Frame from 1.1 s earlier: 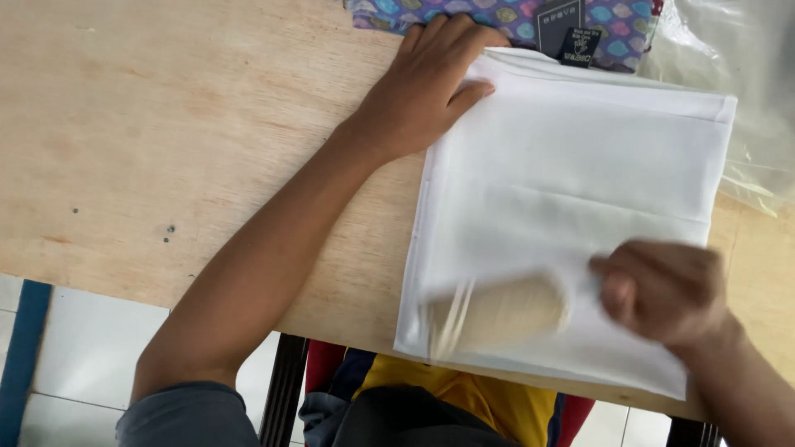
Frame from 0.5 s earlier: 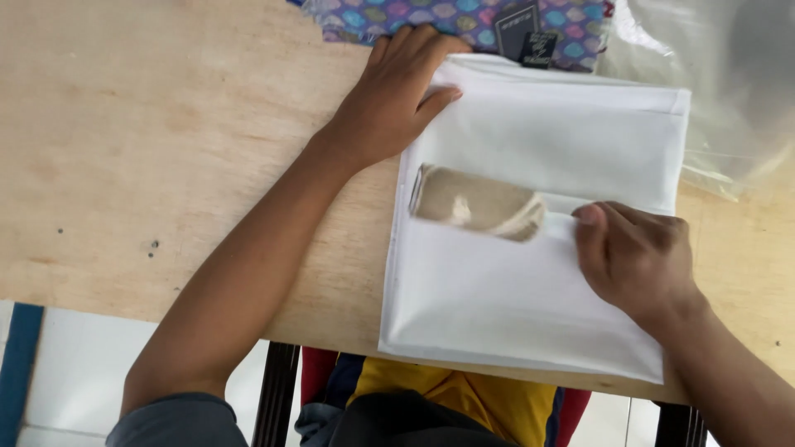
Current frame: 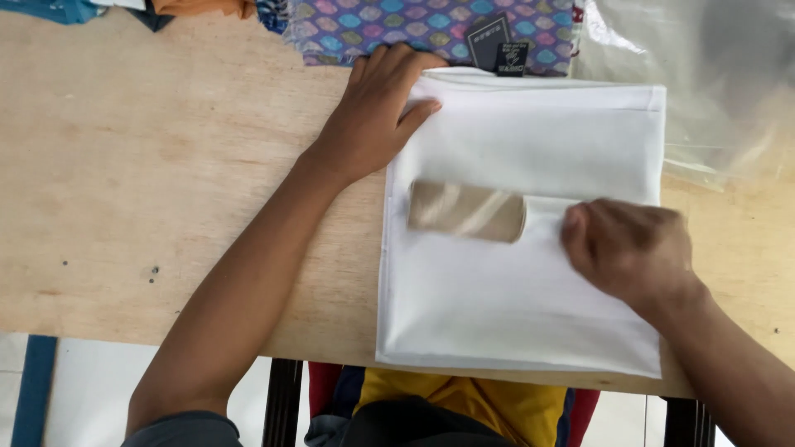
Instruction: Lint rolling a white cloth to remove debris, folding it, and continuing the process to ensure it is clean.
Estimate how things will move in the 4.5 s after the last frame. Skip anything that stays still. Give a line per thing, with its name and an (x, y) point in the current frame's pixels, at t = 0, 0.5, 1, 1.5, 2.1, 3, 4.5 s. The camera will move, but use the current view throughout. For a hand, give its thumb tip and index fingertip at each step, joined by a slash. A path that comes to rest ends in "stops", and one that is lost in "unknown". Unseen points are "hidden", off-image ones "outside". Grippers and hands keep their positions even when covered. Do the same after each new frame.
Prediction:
lint roller with tan tape roll: (468, 211) (469, 222) (468, 229) (461, 246) (475, 364) (483, 256) (531, 317)
right hand: (575, 215)/(599, 252) (577, 212)/(595, 249) (573, 210)/(598, 248) (568, 226)/(592, 258) (549, 275)/(574, 290) (590, 208)/(624, 251) (608, 231)/(635, 251)

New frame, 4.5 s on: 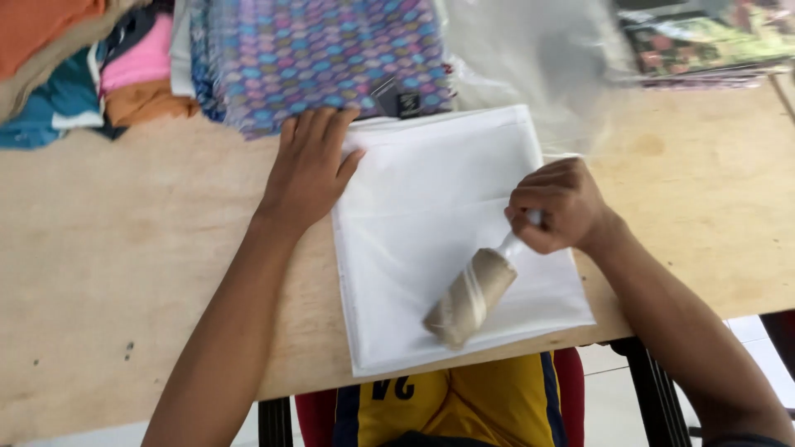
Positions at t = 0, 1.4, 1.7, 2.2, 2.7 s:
lint roller with tan tape roll: (472, 297) (539, 308) (543, 307) (534, 310) (535, 252)
left hand: (361, 153)/(355, 116) (439, 204)/(463, 185) (441, 203)/(462, 185) (440, 205)/(463, 188) (439, 207)/(459, 193)
right hand: (505, 211)/(531, 222) (609, 238)/(615, 268) (592, 243)/(621, 274) (617, 235)/(638, 271) (635, 218)/(636, 261)

